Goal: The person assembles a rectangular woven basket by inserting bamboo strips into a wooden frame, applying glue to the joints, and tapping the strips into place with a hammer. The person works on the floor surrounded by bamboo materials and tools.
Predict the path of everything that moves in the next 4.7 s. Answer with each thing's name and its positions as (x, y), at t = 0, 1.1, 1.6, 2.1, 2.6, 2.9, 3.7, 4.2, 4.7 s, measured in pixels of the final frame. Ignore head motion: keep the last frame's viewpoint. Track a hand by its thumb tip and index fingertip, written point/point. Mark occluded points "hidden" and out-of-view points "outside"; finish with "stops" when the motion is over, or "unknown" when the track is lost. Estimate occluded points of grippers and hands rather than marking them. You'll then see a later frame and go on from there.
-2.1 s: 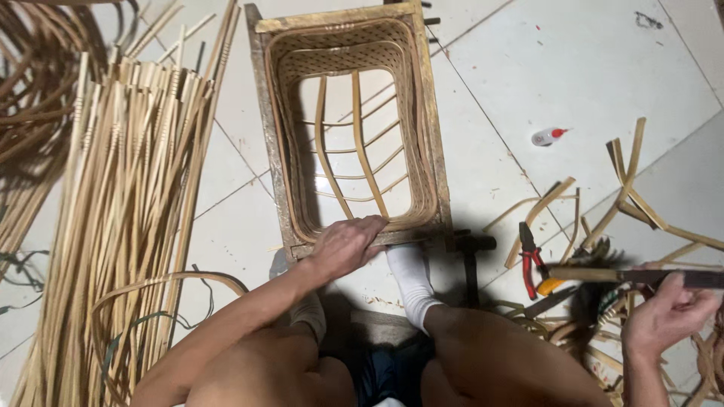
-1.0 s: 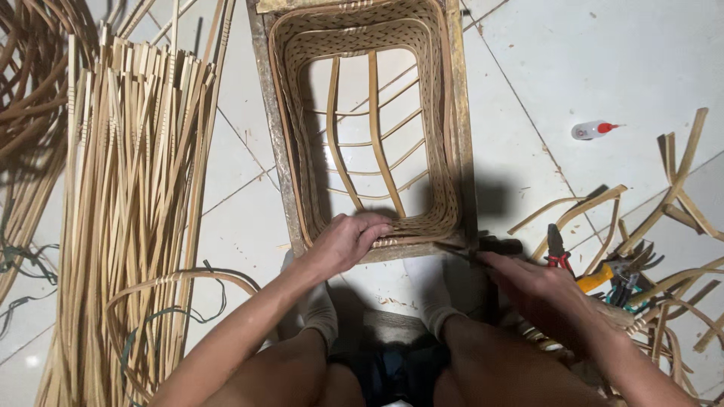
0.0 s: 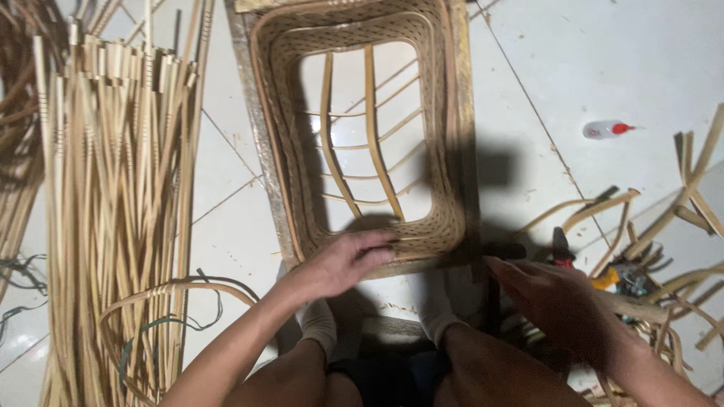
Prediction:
long knife with wooden handle: (560, 289) (548, 312) (548, 323) (558, 323) (568, 315) (547, 325) (390, 315) (397, 339) (419, 212)
left hand: (387, 265)/(390, 244) (397, 263)/(419, 242) (390, 275)/(406, 242) (401, 274)/(392, 243) (403, 294)/(400, 255) (292, 232)/(273, 203) (305, 247)/(271, 212) (306, 246)/(273, 212) (316, 232)/(270, 194)
right hand: (503, 289)/(484, 254) (516, 302)/(487, 261) (511, 315)/(497, 297) (505, 279)/(508, 295) (505, 263)/(512, 281) (466, 289)/(442, 243) (321, 298)/(335, 285) (336, 311)/(331, 275) (378, 195)/(346, 185)

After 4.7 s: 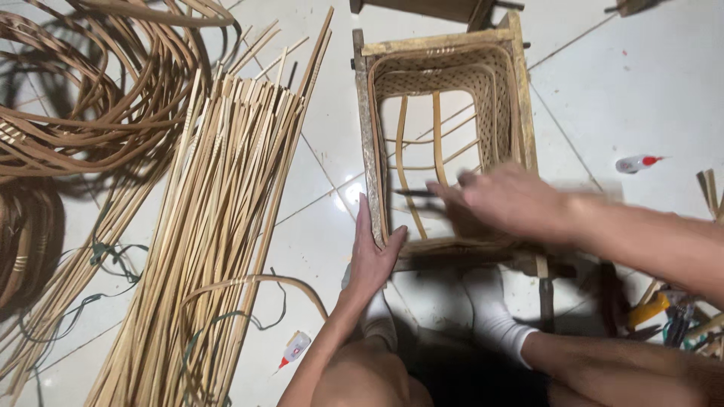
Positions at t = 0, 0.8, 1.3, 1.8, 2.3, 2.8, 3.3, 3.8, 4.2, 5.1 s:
long knife with wooden handle: (509, 211) (467, 24) (441, 9) (448, 1) outside (448, 32) (388, 54) (325, 43) (369, 57) (488, 93)
left hand: (403, 229)/(362, 194) (407, 166)/(375, 132) (401, 167)/(373, 133) (400, 171)/(375, 135) (396, 171)/(376, 131) (409, 180)/(385, 139) (408, 174)/(387, 142) (401, 160)/(361, 144) (395, 176)/(354, 145) (391, 176)/(360, 143)
right hand: (473, 195)/(439, 187) (434, 47)/(419, 55) (413, 53)/(408, 56) (427, 45)/(416, 50) (434, 34)/(429, 40) (440, 71)/(418, 70) (399, 91)/(410, 74) (359, 83)/(360, 74) outside (437, 79)/(440, 32)

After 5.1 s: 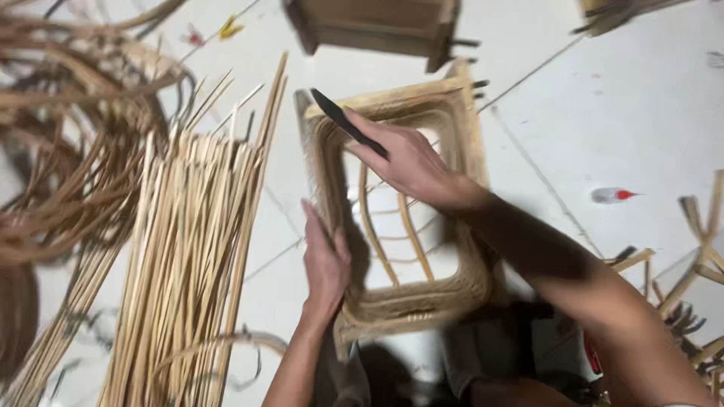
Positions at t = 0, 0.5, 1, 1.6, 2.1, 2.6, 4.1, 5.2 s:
long knife with wooden handle: (413, 167) (575, 116) (539, 66) (560, 67) (559, 231) (552, 245) outside (583, 285)
left hand: (341, 236)/(306, 207) (393, 154)/(371, 106) (444, 119)/(407, 104) (441, 119)/(405, 111) (465, 190)/(464, 194) (485, 218)/(471, 191) (453, 334)/(447, 283) (387, 319)/(387, 294)
right hand: (361, 156)/(354, 115) (519, 105)/(515, 105) (489, 79)/(491, 83) (501, 93)/(501, 92) (519, 193)/(524, 215) (506, 205)/(513, 221) (543, 349)/(534, 349) (421, 316)/(414, 288)

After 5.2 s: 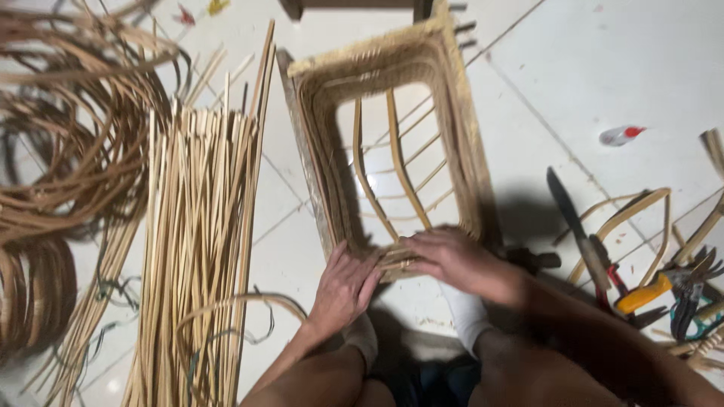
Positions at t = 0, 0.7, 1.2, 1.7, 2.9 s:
wooden frame holding woven baskets: (387, 153) (387, 153) (387, 153) (387, 153) (374, 142)
left hand: (377, 273)/(376, 249) (397, 283)/(377, 235) (396, 270)/(399, 237) (412, 275)/(406, 244) (319, 162)/(295, 152)
right hand: (412, 269)/(404, 243) (403, 277)/(401, 235) (410, 230)/(417, 225) (410, 276)/(413, 243) (447, 115)/(454, 95)

